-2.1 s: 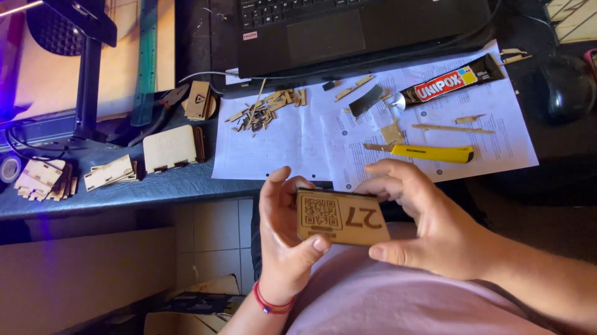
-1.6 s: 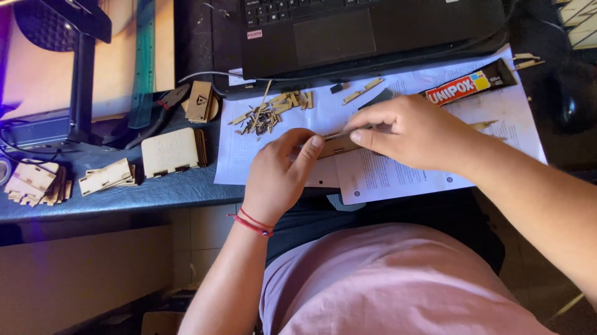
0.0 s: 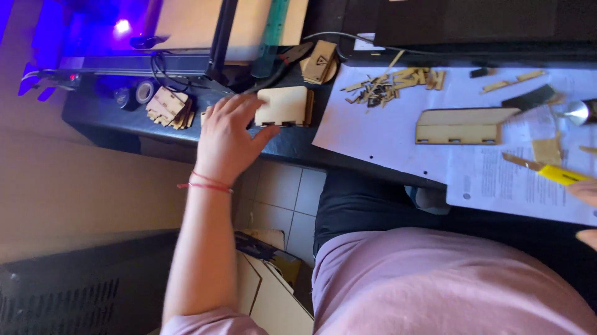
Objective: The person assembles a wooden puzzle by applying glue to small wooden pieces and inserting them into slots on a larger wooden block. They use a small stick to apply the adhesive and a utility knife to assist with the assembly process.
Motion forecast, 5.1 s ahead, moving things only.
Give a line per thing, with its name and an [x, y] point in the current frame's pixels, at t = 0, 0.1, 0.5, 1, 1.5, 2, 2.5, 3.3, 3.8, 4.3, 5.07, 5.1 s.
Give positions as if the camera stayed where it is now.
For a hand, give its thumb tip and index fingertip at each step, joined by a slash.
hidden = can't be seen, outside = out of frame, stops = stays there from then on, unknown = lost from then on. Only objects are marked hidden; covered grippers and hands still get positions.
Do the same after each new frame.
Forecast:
wooden panel with three tabs: [282, 105] [282, 105] [284, 109] [432, 208] [490, 226] [453, 211] [460, 213] [465, 217] [470, 219] [476, 222] [474, 234] [474, 233]
yellow utility knife: [558, 174] [558, 174] [558, 174] [558, 174] [558, 174] [558, 174] outside [535, 270] [556, 253] [565, 254] [571, 230] [568, 231]
left hand: [275, 128]/[265, 103] [277, 134]/[271, 87] [276, 134]/[276, 88] [406, 230]/[415, 194] [464, 236]/[453, 247] [425, 190]/[437, 184] [436, 192]/[453, 182] [447, 197]/[458, 195] [456, 203]/[461, 197] [463, 207]/[468, 202] [463, 213]/[466, 217] [462, 212]/[463, 218]

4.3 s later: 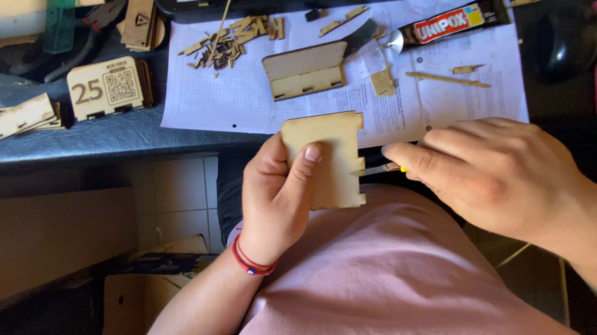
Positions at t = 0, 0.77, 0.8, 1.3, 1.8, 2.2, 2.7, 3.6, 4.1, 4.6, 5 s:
wooden panel with three tabs: [323, 161] [326, 173] [325, 173] [323, 173] [304, 157] [343, 159] [326, 159] [309, 177] [289, 183] [292, 176] [293, 176]
yellow utility knife: [404, 167] [403, 145] [401, 146] [395, 169] [425, 128] [447, 103] stops
thin wooden glue stick: [448, 79] [448, 79] [448, 79] [448, 79] [448, 79] [448, 79] [448, 79] [448, 79] [448, 79] [448, 79] [437, 69]
left hand: [313, 149]/[322, 144] [316, 156]/[325, 159] [315, 155]/[323, 161] [314, 158]/[325, 157] [299, 155]/[292, 156] [329, 158]/[333, 155] [309, 144]/[319, 148] [292, 159]/[304, 156] [269, 166]/[283, 161] [273, 162]/[286, 156] [274, 161]/[287, 155]
right hand: [408, 166]/[390, 151] [407, 141]/[391, 128] [404, 144]/[388, 129] [401, 157]/[384, 146] [425, 130]/[411, 118] [379, 184]/[382, 129] [422, 58]/[408, 23] [424, 68]/[406, 34] [443, 62]/[427, 43] [449, 45]/[435, 34] [441, 77]/[443, 77]

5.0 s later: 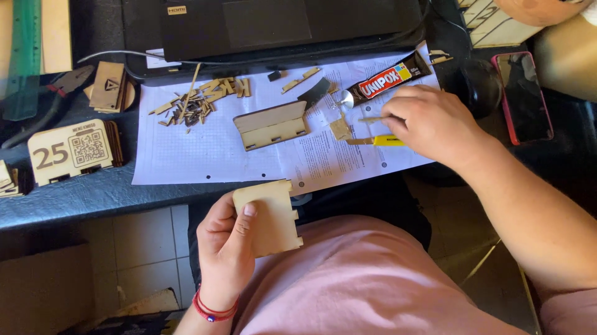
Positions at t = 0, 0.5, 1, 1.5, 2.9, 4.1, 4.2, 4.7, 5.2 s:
wooden panel with three tabs: [267, 218] [258, 226] [253, 229] [251, 230] [253, 229] [275, 226] [278, 227] [286, 233] [290, 234]
thin wooden glue stick: [380, 118] [352, 123] [343, 123] [338, 123] [331, 123] [297, 218] [295, 217] [306, 234] [315, 235]
left hand: [248, 206]/[260, 198] [239, 215]/[252, 209] [234, 219]/[246, 210] [233, 218]/[245, 211] [235, 218]/[246, 212] [254, 209]/[268, 200] [257, 210]/[271, 203] [265, 218]/[277, 210] [270, 219]/[281, 210]
right hand: [386, 118]/[388, 117] [367, 122]/[367, 124] [363, 121]/[365, 122] [361, 120]/[362, 121] [356, 122]/[356, 121] [350, 188]/[348, 187] [349, 184]/[346, 187] [353, 191]/[348, 194] [354, 190]/[352, 193]

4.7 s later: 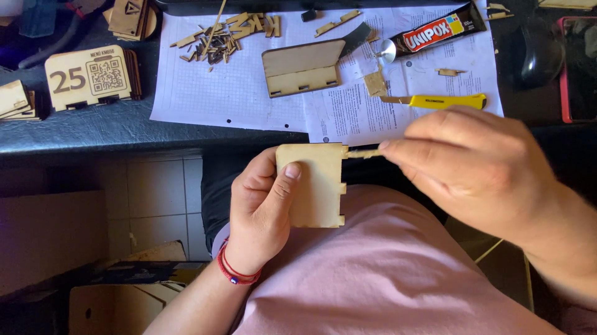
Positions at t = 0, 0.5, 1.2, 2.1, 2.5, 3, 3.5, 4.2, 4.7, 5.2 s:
wooden panel with three tabs: [311, 185] [315, 186] [317, 189] [294, 190] [289, 187] [275, 177] [276, 175] [313, 164] [326, 168] [332, 170]
thin wooden glue stick: [368, 154] [372, 156] [384, 134] [390, 68] [388, 73] [451, 43] outside [571, 26] [410, 167] [405, 179]
left hand: [292, 166]/[302, 161] [297, 168]/[308, 162] [300, 168]/[310, 163] [274, 172]/[287, 170] [270, 169]/[282, 166] [259, 161]/[271, 160] [260, 158]/[271, 157] [296, 141]/[309, 141] [307, 143]/[319, 143] [312, 145]/[324, 144]
right hand: [392, 145]/[388, 146] [394, 144]/[393, 146] [406, 124]/[408, 124] [404, 77]/[393, 67] [405, 80]/[392, 72] [468, 55]/[455, 44] outside/[547, 7] outside/[547, 35] [443, 167]/[426, 158] [439, 170]/[426, 169]

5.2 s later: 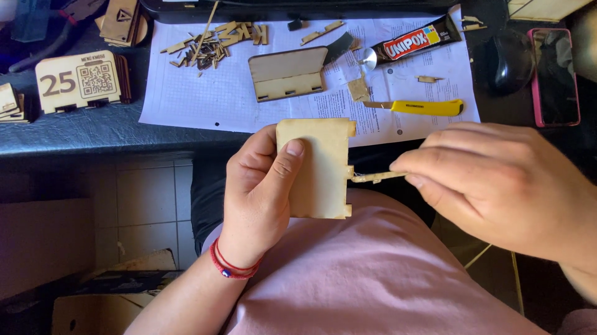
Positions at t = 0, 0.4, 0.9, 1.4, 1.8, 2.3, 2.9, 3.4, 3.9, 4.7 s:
wooden panel with three tabs: [314, 168] [316, 169] [316, 170] [314, 168] [312, 162] [314, 160] [317, 158] [318, 158] [317, 158] [276, 180]
thin wooden glue stick: [382, 176] [383, 172] [377, 174] [382, 168] [367, 200] [372, 201] [375, 202] [379, 205] [377, 196] [387, 82]
left hand: [295, 145]/[307, 145] [298, 146]/[309, 149] [298, 147]/[309, 152] [297, 144]/[308, 148] [294, 138]/[306, 141] [298, 138]/[307, 141] [301, 136]/[310, 141] [302, 134]/[310, 142] [299, 134]/[311, 135] [270, 197]/[262, 179]
right hand: [414, 167]/[402, 166] [416, 163]/[402, 163] [406, 166]/[391, 164] [413, 158]/[401, 156] [392, 187]/[384, 186] [400, 189]/[394, 192] [406, 197]/[394, 200] [410, 197]/[403, 203] [406, 185]/[392, 182] [402, 93]/[391, 85]

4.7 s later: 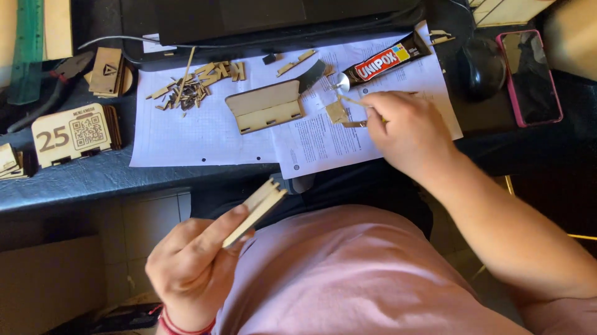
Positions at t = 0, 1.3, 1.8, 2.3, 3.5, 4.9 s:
wooden panel with three tabs: [254, 212] [243, 205] [237, 205] [235, 205] [274, 197] [269, 193]
thin wooden glue stick: [358, 102] [351, 94] [342, 92] [344, 96] [338, 168] [361, 121]
left hand: [249, 228]/[238, 213] [237, 219]/[228, 205] [232, 218]/[222, 206] [230, 218]/[219, 206] [264, 211]/[262, 202] [261, 208]/[258, 201]
right hand: [374, 111]/[362, 104] [366, 100]/[354, 93] [362, 98]/[346, 93] [365, 98]/[347, 92] [362, 158]/[356, 155] [392, 126]/[383, 121]

